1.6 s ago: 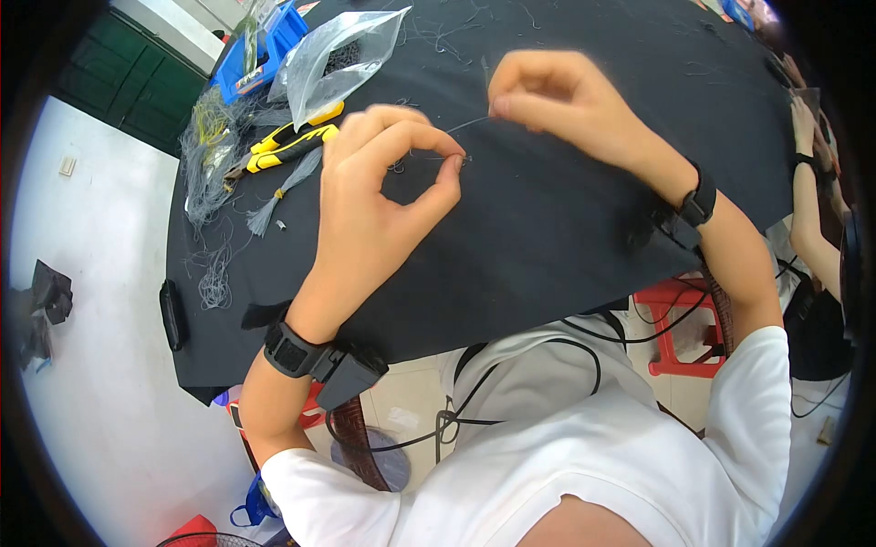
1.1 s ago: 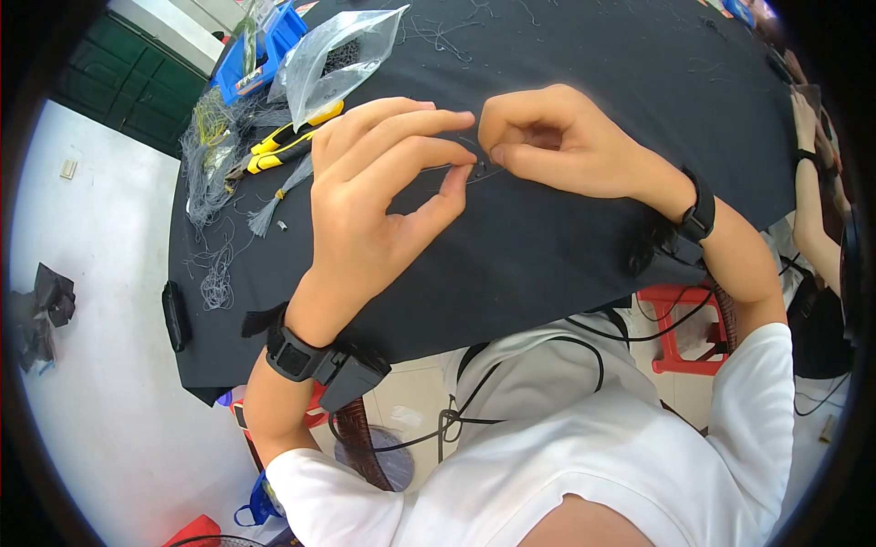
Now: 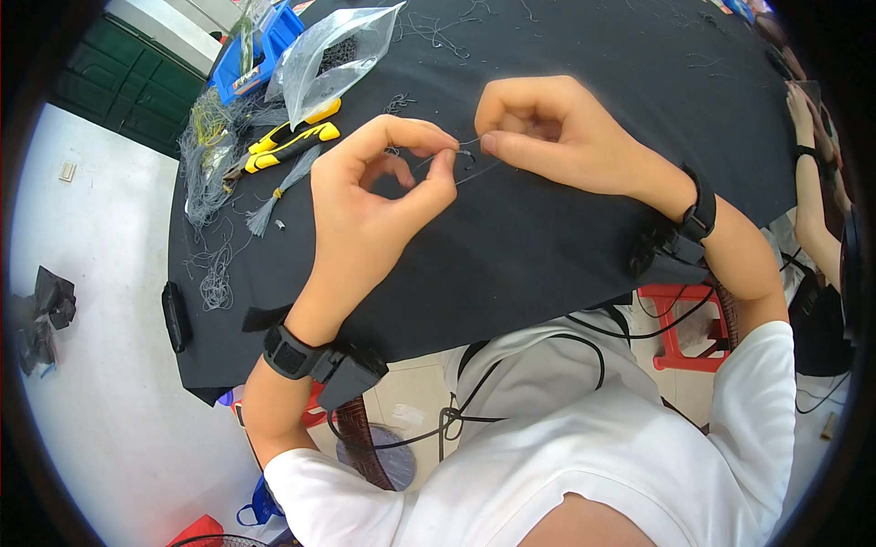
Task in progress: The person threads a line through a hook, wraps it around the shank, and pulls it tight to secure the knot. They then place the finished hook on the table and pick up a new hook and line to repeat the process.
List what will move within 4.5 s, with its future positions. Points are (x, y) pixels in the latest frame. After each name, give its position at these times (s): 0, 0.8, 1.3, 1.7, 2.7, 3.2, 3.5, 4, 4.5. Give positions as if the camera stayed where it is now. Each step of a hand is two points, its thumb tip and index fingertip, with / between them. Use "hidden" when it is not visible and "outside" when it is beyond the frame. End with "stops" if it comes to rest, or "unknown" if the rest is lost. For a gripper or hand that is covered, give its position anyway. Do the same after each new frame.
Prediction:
small metal fishing hook: (464, 153) (448, 139) (445, 135) (447, 137) (475, 158) (461, 132) (456, 132) (495, 166) (468, 143)
thin gray fishing line: (471, 142) (458, 152) (451, 155) (461, 139) (471, 151) (459, 159) (457, 157) (479, 140) (473, 155)
left hand: (448, 163)/(447, 148) (434, 142)/(435, 139) (435, 140)/(432, 134) (433, 143)/(433, 136) (454, 163)/(457, 145) (443, 137)/(444, 124) (443, 140)/(439, 126) (477, 178)/(477, 160) (449, 149)/(449, 132)
right hand: (492, 146)/(505, 150) (477, 171)/(490, 173) (479, 179)/(484, 170) (489, 150)/(489, 140) (483, 144)/(479, 145) (462, 181)/(467, 185) (471, 184)/(480, 188) (494, 131)/(496, 128) (482, 156)/(489, 160)

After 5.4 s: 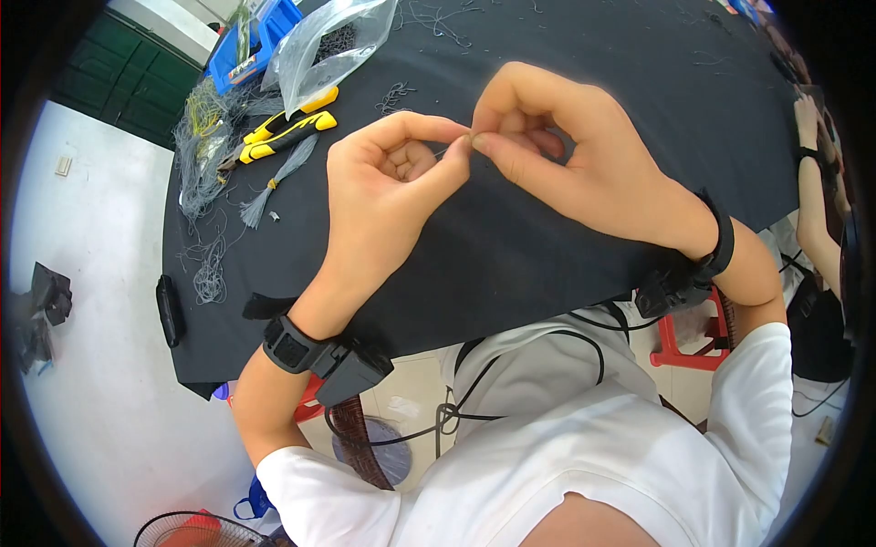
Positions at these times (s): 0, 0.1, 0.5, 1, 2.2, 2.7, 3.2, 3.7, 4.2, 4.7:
small metal fishing hook: (471, 137) (485, 146) (486, 141) (473, 135) (478, 140) (483, 134) (464, 122) (505, 153) (462, 119) (499, 151)
thin gray fishing line: (472, 141) (478, 140) (489, 149) (470, 152) (476, 146) (485, 151) (463, 144) (495, 125) (463, 146) (489, 131)
left hand: (464, 148)/(462, 139) (473, 158)/(471, 147) (468, 149)/(468, 132) (460, 138)/(459, 131) (471, 146)/(470, 142) (467, 144)/(468, 132) (447, 126)/(449, 117) (485, 159)/(488, 144) (441, 122)/(443, 111) (484, 158)/(482, 153)
right hand: (494, 147)/(503, 139) (493, 134)/(499, 129) (488, 130)/(488, 136) (486, 174)/(499, 158) (493, 158)/(501, 154) (481, 134)/(491, 139) (476, 175)/(486, 174) (498, 101)/(503, 99) (469, 171)/(477, 176) (492, 117)/(494, 111)

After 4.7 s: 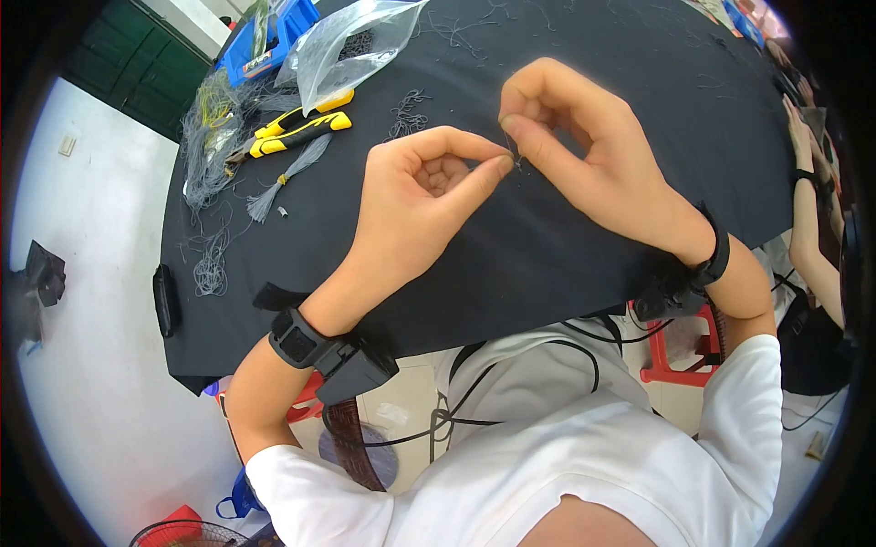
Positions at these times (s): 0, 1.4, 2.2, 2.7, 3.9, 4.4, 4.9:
small metal fishing hook: (516, 161) (509, 144) (490, 125) (479, 122) (493, 264) (517, 156) (506, 146)
thin gray fishing line: (509, 141) (502, 129) (493, 149) (477, 129) (370, 163) (378, 103) (459, 69)
left hand: (502, 166)/(500, 161) (491, 147)/(495, 138) (466, 127)/(484, 121) (459, 124)/(468, 108) (240, 84)/(234, 82) (219, 86)/(224, 83) (322, 69)/(326, 56)
right hand: (515, 128)/(517, 122) (504, 110)/(497, 118) (488, 161)/(480, 164) (497, 138)/(480, 142) (502, 268)/(511, 265) (523, 155)/(524, 165) (559, 45)/(541, 54)

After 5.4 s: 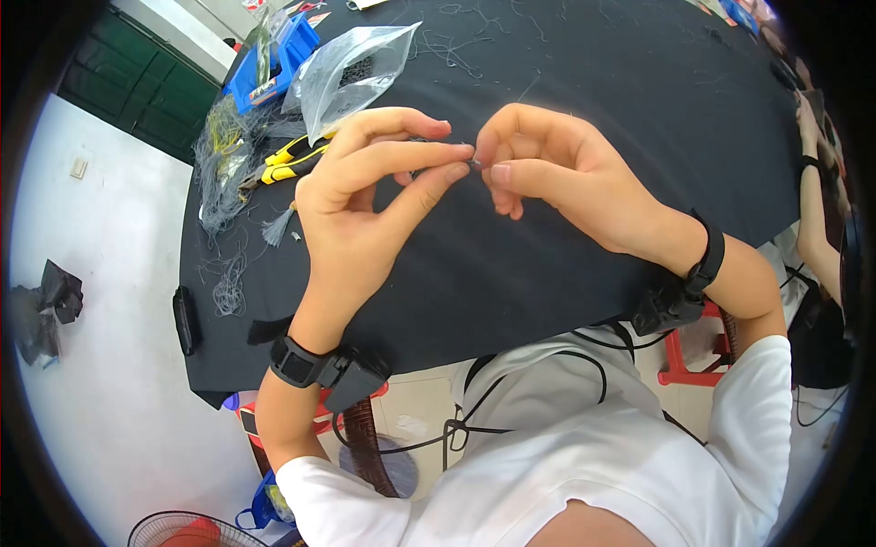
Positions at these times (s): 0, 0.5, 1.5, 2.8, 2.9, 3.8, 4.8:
left hand: (446, 175)/(456, 146) (474, 186)/(475, 160) (525, 282)/(455, 87) (519, 347)/(556, 197) (527, 353)/(561, 197) unknown
right hand: (501, 172)/(480, 168) (507, 174)/(499, 178) outside outside outside unknown

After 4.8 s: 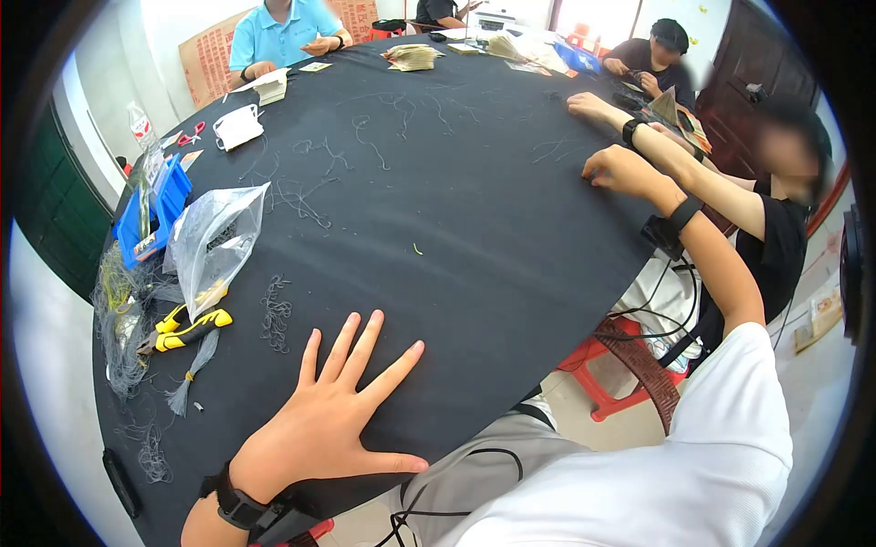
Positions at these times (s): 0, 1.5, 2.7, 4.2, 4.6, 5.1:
thin gray fishing line: (554, 148) (308, 270) (332, 253) (315, 285) (316, 277) (321, 289)
right hand: (598, 182)/(590, 176) (315, 248)/(321, 261) (359, 306)/(336, 300) (358, 312)/(351, 316) (356, 314)/(352, 316) (358, 298)/(363, 309)

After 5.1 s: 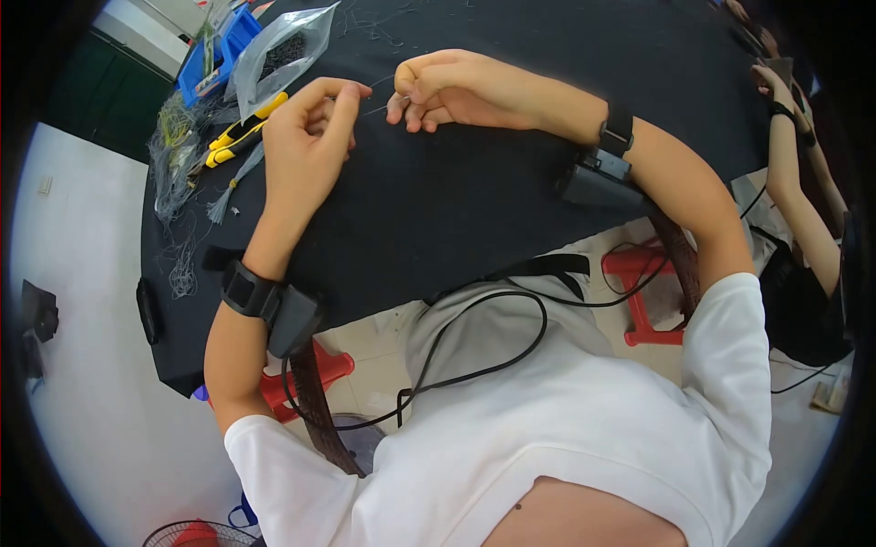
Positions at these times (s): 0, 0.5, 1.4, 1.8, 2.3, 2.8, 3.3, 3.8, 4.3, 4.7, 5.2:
thin gray fishing line: (379, 98) (347, 86) (367, 193) (391, 198) (398, 191) (410, 172) (428, 164) (426, 164) (431, 163) (433, 162) (425, 163)
small metal fishing hook: hidden hidden hidden hidden hidden (393, 77) (400, 95) (411, 103) (414, 100) (412, 90) (408, 91)
left hand: (355, 88)/(365, 101) (230, 84)/(220, 102) (294, 102)/(288, 96) (331, 145)/(339, 127) (325, 123)/(337, 101) (386, 75)/(388, 48) (400, 102)/(393, 54) (395, 105)/(400, 54) (400, 105)/(411, 62) (402, 88)/(404, 97) (400, 99)/(406, 93)
right hand: (408, 89)/(413, 104) (465, 52)/(463, 65) (490, 143)/(484, 148) (452, 112)/(455, 122) (429, 95)/(437, 101) (429, 77)/(432, 78) (426, 89)/(424, 86) (426, 94)/(424, 92) (426, 95)/(429, 87) (425, 102)/(427, 93) (423, 90)/(428, 85)

